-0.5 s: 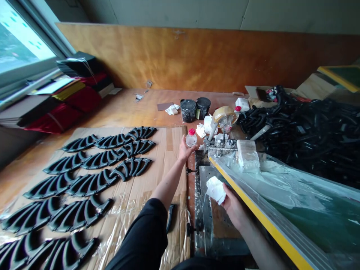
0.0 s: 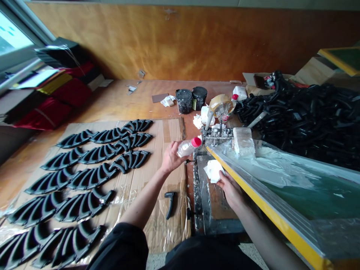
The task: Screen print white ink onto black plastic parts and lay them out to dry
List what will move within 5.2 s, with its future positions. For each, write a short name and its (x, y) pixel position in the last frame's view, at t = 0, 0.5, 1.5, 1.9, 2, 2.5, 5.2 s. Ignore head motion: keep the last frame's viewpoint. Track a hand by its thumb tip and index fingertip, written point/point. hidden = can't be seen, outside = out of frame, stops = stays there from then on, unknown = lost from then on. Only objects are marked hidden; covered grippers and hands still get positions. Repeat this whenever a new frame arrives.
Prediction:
clear bottle with red cap: (188, 147) (191, 179) (183, 134) (191, 125) stops
white tissue: hidden (210, 176) hidden hidden hidden (222, 179) hidden
black plastic handle part: (170, 204) (170, 204) (170, 204) (170, 204) (170, 204) (174, 198) hidden
left hand: (187, 154)/(184, 143) (183, 178)/(192, 168) (190, 142)/(184, 133) (197, 133)/(191, 124) (190, 139)/(184, 131) (178, 207)/(176, 205) (280, 195)/(276, 187)

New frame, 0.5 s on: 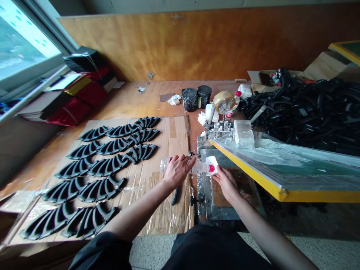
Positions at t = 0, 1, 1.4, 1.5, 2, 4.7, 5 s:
clear bottle with red cap: (194, 167) (188, 128) (196, 120) stops
white tissue: (211, 165) hidden hidden hidden (223, 170) hidden hidden
black plastic handle part: (176, 196) (176, 196) (176, 196) (176, 196) (179, 186) hidden hidden
left hand: (187, 166)/(196, 158) (194, 135)/(188, 128) (201, 128)/(195, 120) (194, 134)/(189, 126) (182, 194)/(180, 193) (281, 186)/(278, 179) (267, 192)/(268, 189)

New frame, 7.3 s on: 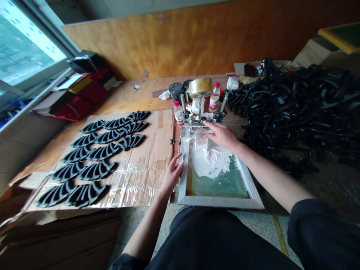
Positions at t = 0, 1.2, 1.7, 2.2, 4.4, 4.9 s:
yellow-edged printing screen: (216, 167) (203, 132) (223, 127) (215, 167) (223, 131) (223, 131)
black plastic handle part: hidden (259, 159) (206, 163) hidden (147, 178) (151, 177)
black plastic handle part: hidden hidden hidden hidden (241, 161) (203, 163)
right hand: (209, 134)/(207, 123) (258, 163)/(262, 158) (211, 166)/(203, 163) unknown

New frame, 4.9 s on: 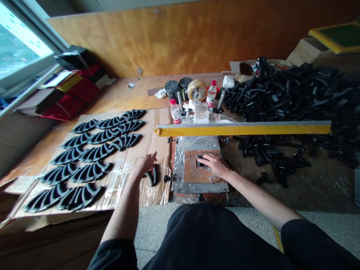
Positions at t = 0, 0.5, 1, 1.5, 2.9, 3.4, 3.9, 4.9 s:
yellow-edged printing screen: (222, 127) (217, 160) (210, 162) (210, 163) (226, 125) (226, 125) (214, 164) (210, 162)
ink-covered squeegee block: (201, 113) (201, 113) (201, 152) (203, 168) (202, 112) (202, 112) (202, 112) (203, 166)
black plastic handle part: (201, 161) hidden hidden hidden (139, 185) (141, 183) (143, 180) (143, 180)
black plastic handle part: hidden hidden hidden hidden (227, 161) (199, 163) hidden hidden

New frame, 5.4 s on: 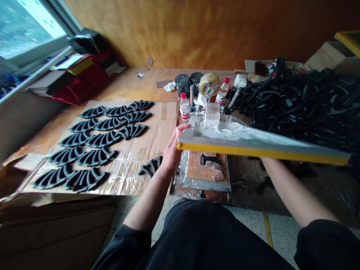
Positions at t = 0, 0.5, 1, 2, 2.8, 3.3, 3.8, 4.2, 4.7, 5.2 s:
yellow-edged printing screen: (236, 140) (236, 129) (236, 129) (221, 164) (214, 161) (215, 163) (241, 128) (234, 118) stops
ink-covered squeegee block: (212, 117) (212, 117) (212, 117) (212, 117) (212, 166) (209, 146) (215, 110) stops
black plastic handle part: (210, 160) (190, 167) (141, 176) (142, 176) (142, 176) (142, 176) (142, 176) (142, 176) hidden hidden
black plastic handle part: hidden hidden (254, 153) hidden hidden hidden (210, 159) (189, 160) hidden hidden
bunch of black plastic parts: hidden hidden hidden hidden hidden hidden hidden hidden (124, 175) (115, 164)
left hand: (179, 129)/(190, 128) (192, 166)/(197, 171) (147, 173)/(149, 186) (185, 157)/(189, 154) (190, 165)/(187, 158) (191, 163)/(188, 156) (177, 121)/(189, 120) (193, 164)/(200, 167) (137, 181)/(146, 189) (137, 171)/(135, 177)
right hand: (242, 131)/(239, 135) (205, 166)/(205, 169) (252, 157)/(252, 155) (235, 155)/(235, 151) (217, 165)/(212, 168) (208, 152)/(204, 146) unknown

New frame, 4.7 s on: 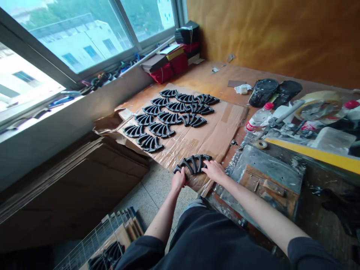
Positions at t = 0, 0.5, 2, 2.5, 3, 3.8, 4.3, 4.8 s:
yellow-edged printing screen: (321, 150) (321, 150) (321, 150) (321, 150) (321, 150) (321, 150) (327, 163) (259, 190)
bunch of black plastic parts: (192, 164) (189, 153) hidden hidden hidden (201, 141) stops
black plastic handle part: hidden hidden hidden outside (348, 242) (266, 193) hidden hidden
left hand: (183, 167)/(186, 177) (186, 158)/(182, 161) unknown
right hand: (203, 169)/(205, 164) (203, 169)/(204, 163) outside outside (358, 258)/(359, 245) (266, 195)/(269, 194) (257, 200)/(256, 185) (322, 188)/(336, 174)

